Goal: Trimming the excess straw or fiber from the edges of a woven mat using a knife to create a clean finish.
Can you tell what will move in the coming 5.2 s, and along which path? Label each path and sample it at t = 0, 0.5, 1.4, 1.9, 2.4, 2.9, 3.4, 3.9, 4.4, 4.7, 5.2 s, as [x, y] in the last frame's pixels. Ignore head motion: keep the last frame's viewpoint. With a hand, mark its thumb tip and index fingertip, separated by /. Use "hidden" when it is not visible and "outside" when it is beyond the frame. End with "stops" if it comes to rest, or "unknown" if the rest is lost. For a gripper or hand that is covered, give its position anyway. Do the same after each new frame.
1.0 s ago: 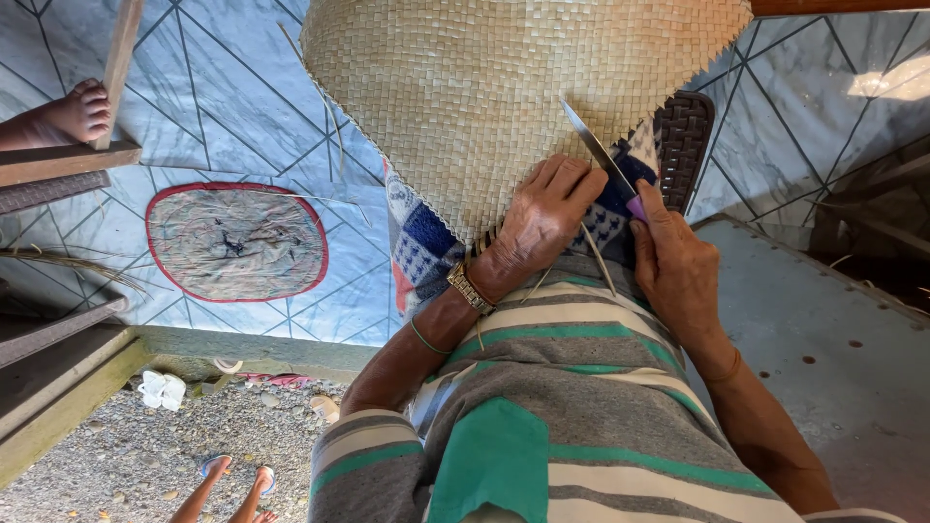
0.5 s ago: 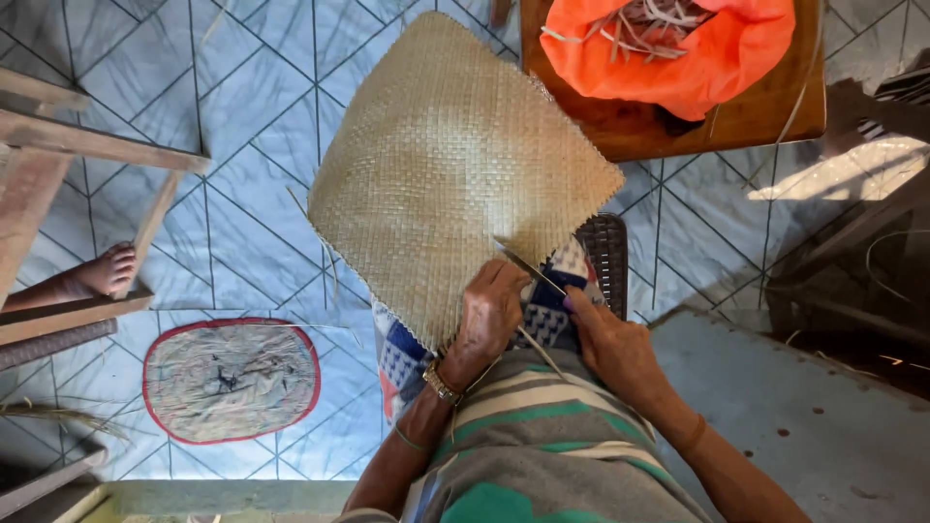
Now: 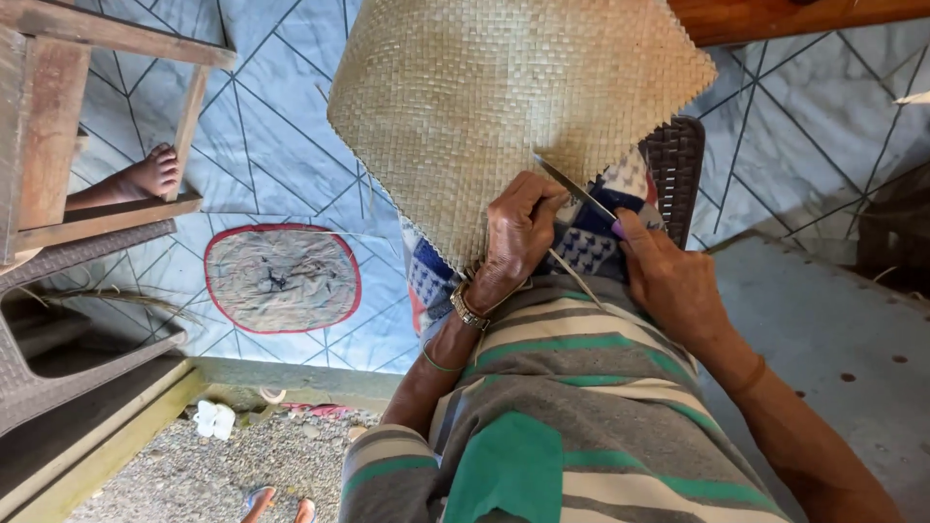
knife with purple handle: [584, 198] [582, 209] [608, 219] [634, 201] [583, 180] [568, 183] [562, 185] [595, 213] [588, 186] [568, 196] [563, 193]
woven straw mat: [494, 94] [503, 102] [505, 83] [498, 100] [484, 100] [481, 106] [486, 109] [499, 46] [504, 98] [487, 115] [483, 115]
left hand: [564, 190]/[564, 194] [549, 183]/[548, 187] [667, 105]/[670, 74] [573, 213]/[564, 197] [568, 195]/[566, 200] [566, 195]/[565, 195] [555, 189]/[556, 187] outside [576, 209]/[569, 185] [567, 213]/[561, 199] [563, 207]/[560, 203]
right hand: [627, 247]/[616, 212] [621, 255]/[612, 220] [633, 261]/[630, 230] [652, 253]/[647, 224] [610, 228]/[608, 194] [601, 232]/[594, 194] [602, 234]/[586, 199] [613, 246]/[608, 207] [613, 238]/[611, 202] [598, 244]/[591, 209] [596, 246]/[585, 209]

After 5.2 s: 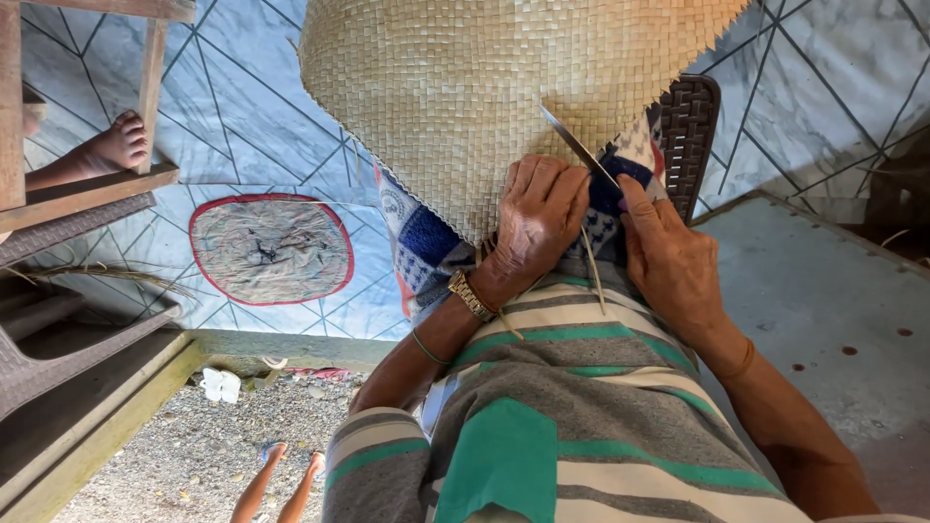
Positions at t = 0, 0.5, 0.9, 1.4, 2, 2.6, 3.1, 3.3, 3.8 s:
knife with purple handle: [589, 158] [583, 160] [580, 167] [583, 169] [587, 172] [596, 173] [626, 201] [618, 203] [677, 166]
woven straw mat: [491, 76] [492, 79] [491, 84] [494, 86] [501, 87] [502, 115] [560, 65] [560, 65] [509, 110]
left hand: [589, 175]/[585, 170] [573, 165]/[578, 173] [567, 166]/[573, 178] [565, 166]/[571, 180] [566, 165]/[573, 177] [581, 173]/[581, 176] [689, 88]/[692, 80] outside [558, 213]/[560, 180]
right hand: [629, 217]/[616, 176] [633, 220]/[613, 178] [630, 224]/[609, 181] [636, 222]/[613, 186] [633, 226]/[619, 189] [636, 215]/[624, 184] [640, 230]/[633, 191] [644, 237]/[638, 196] [694, 219]/[686, 211]

